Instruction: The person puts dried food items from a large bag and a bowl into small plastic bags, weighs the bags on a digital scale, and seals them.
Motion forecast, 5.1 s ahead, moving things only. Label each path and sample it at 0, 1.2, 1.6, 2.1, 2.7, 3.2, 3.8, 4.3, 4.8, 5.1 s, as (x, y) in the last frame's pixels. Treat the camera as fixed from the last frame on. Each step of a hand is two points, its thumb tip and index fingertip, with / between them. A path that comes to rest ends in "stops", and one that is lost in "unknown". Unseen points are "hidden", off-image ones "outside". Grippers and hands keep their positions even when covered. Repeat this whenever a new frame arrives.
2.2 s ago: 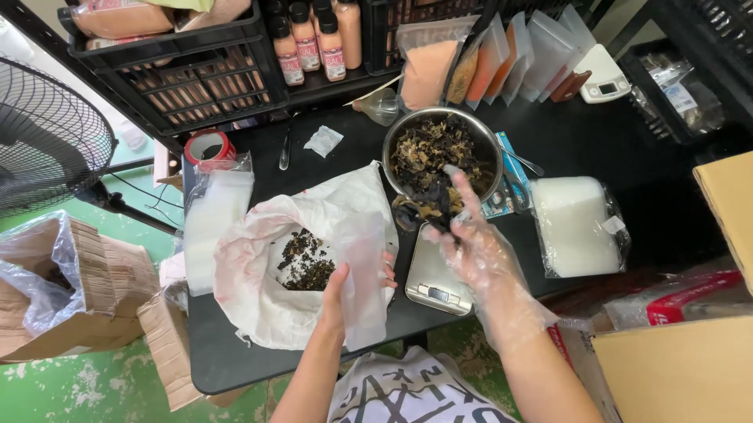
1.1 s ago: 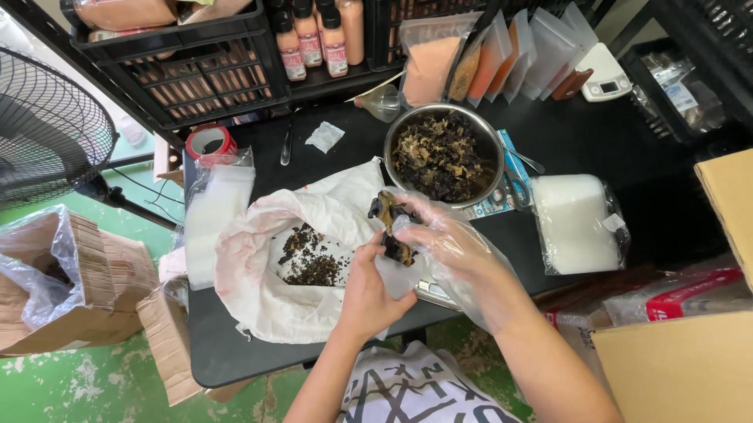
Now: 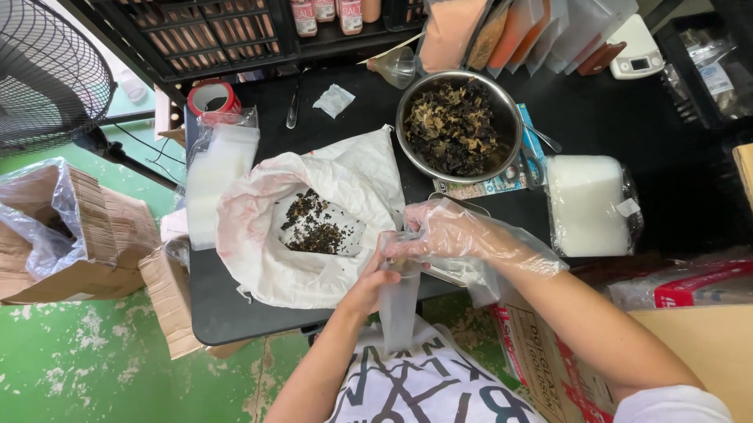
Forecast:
small frosted plastic pouch: (399, 300) (385, 303) (385, 303) (387, 312) (373, 310) (331, 296) (270, 219) (387, 203) (407, 194) (421, 198)
large clump of dried mushrooms: (402, 261) (399, 260) (393, 268) (392, 270) (382, 268) (387, 180) (370, 200) (384, 141) (438, 117) hidden
left hand: (399, 277)/(399, 240) (377, 250)/(375, 255) (375, 261)/(371, 250) (378, 260)/(377, 262) (369, 248)/(368, 250) (325, 205)/(330, 207) (371, 213)/(356, 195) (406, 135)/(376, 150) (421, 99)/(413, 128) (429, 94)/(416, 116)
right hand: (390, 254)/(420, 238) (423, 248)/(404, 242) (410, 250)/(399, 249) (405, 249)/(390, 236) (402, 246)/(390, 234) (426, 169)/(426, 157) (364, 174)/(371, 176) (401, 123)/(409, 134) (461, 99)/(469, 98) (445, 114)/(451, 92)

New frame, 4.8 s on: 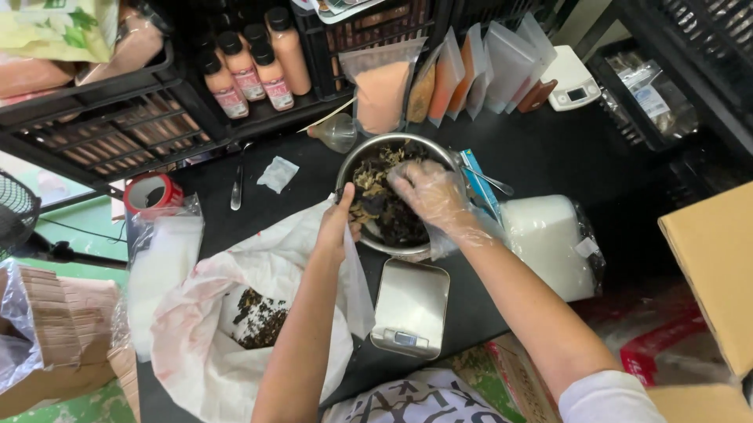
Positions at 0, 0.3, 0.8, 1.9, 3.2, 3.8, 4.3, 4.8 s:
small frosted plastic pouch: (354, 282) (371, 279) (401, 357) (340, 395) outside outside outside outside
clump of dried mushrooms: hidden (380, 190) (365, 201) (340, 334) (294, 403) (317, 396) (322, 418) outside
left hand: (353, 184)/(353, 209) (361, 177)/(359, 190) (412, 333)/(397, 280) (340, 374)/(334, 301) (311, 406)/(359, 353) (312, 409)/(369, 354) (309, 417)/(363, 362) (298, 418)/(358, 360)
right hand: (393, 179)/(404, 173) (379, 196)/(384, 170) (379, 210)/(381, 185) (330, 356)/(326, 349) outside/(283, 401) (314, 395)/(298, 381) (318, 396)/(298, 386) (320, 406)/(281, 399)

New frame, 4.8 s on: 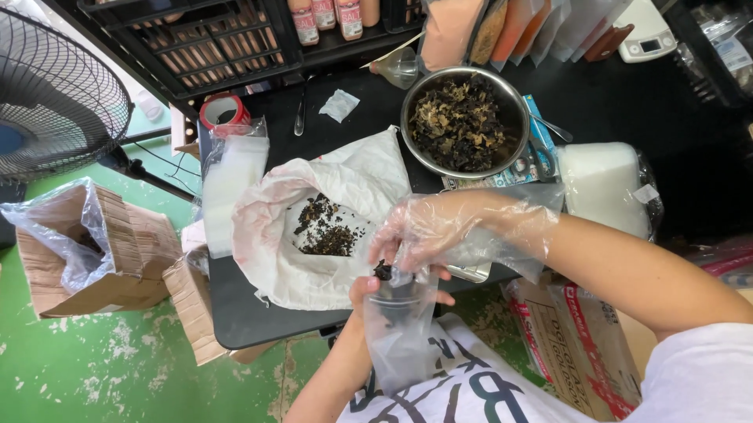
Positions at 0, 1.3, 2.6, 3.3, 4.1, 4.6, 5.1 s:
small frosted plastic pouch: (400, 331) (447, 296) (354, 338) (381, 324) (387, 284) (376, 298) (368, 292)
clump of dried mushrooms: (394, 282) (405, 248) (374, 285) (370, 271) (387, 239) (388, 260) (369, 280)
left hand: (379, 282)/(430, 247) (404, 275)/(382, 239) (372, 251)/(369, 253) (353, 286)/(395, 247) (364, 226)/(365, 232) (370, 233)/(368, 237) (362, 224)/(363, 230)
right hand: (408, 261)/(369, 258) (411, 227)/(415, 232) (393, 301)/(374, 269) (381, 249)/(365, 236) (397, 214)/(379, 206) (398, 235)/(376, 224) (394, 235)/(369, 224)

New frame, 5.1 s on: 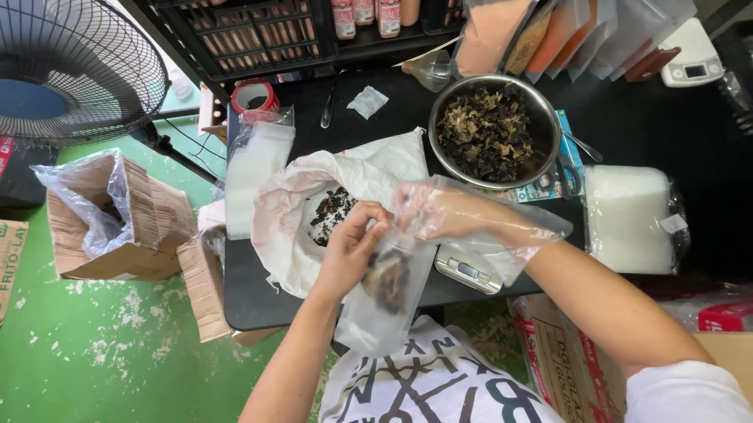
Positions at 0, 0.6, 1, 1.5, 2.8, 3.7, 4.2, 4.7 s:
small frosted plastic pouch: (384, 291) (396, 286) (429, 233) (430, 184) (471, 281) (458, 297) (322, 284) (341, 269)
clump of dried mushrooms: (386, 280) (379, 295) (423, 248) (431, 195) hidden hidden hidden hidden
left hand: (386, 223)/(386, 229) (428, 224)/(426, 222) (386, 230)/(467, 225) (399, 166)/(454, 154) (451, 237)/(509, 234) (458, 261)/(497, 239) (282, 255)/(302, 221) (309, 238)/(335, 212)
right hand: (416, 238)/(392, 224) (433, 261)/(436, 274) (460, 185)/(442, 214) (516, 153)/(505, 135) (484, 225)/(477, 225) (491, 225)/(482, 229) (359, 248)/(364, 223) (440, 156)/(435, 155)

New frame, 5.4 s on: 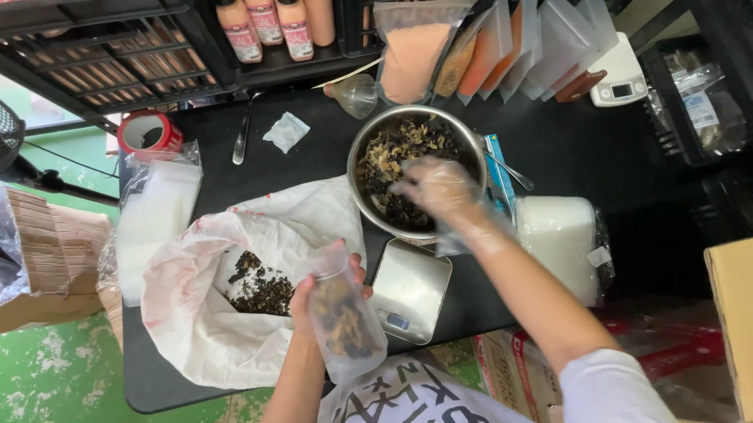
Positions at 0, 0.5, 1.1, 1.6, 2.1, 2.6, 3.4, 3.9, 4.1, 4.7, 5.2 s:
small frosted plastic pouch: (342, 313) (365, 309) (390, 373) (384, 382) (382, 383) (399, 337) (414, 316) stops
left hand: (309, 279)/(342, 243) (333, 267)/(377, 237) (378, 316)/(432, 314) (370, 330)/(406, 325) (364, 326)/(380, 317) (385, 297)/(401, 274) (387, 339)/(375, 268) (390, 346)/(376, 270) (392, 346)/(376, 270) (391, 327)/(365, 264) (391, 268)/(368, 216)
right hand: (393, 187)/(400, 176) (416, 180)/(412, 163) (390, 315)/(388, 302) (382, 344)/(377, 327) (372, 324)/(375, 314) (411, 310)/(398, 282) (453, 321)/(451, 290) (458, 280)/(456, 268) (450, 218)/(449, 213) (412, 199)/(403, 187) (429, 178)/(437, 171)

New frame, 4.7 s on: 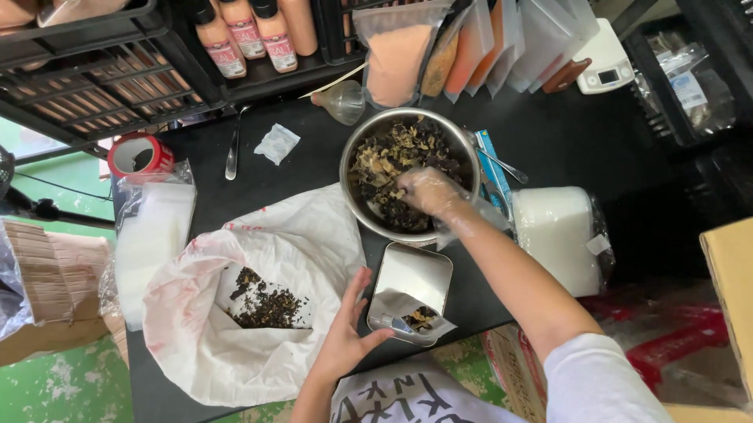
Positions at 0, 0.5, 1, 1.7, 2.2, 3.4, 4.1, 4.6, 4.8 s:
small frosted plastic pouch: (412, 318) (412, 318) (412, 318) (412, 318) (396, 418) outside outside outside outside
small piece of dried mushroom: hidden (420, 171) (417, 169) (417, 310) (426, 370) hidden hidden hidden hidden
left hand: (393, 331)/(363, 270) (389, 272)/(362, 222) (413, 181)/(405, 162) (401, 319)/(400, 308) (402, 341)/(404, 345) (338, 367)/(348, 372) (334, 369)/(335, 380) (334, 380)/(333, 394) (330, 384)/(331, 398)
right hand: (406, 200)/(395, 189) (420, 178)/(428, 170) (429, 167)/(438, 158) (424, 321)/(421, 310) (429, 378)/(425, 360) (357, 414)/(352, 388) outside/(343, 417) outside outside

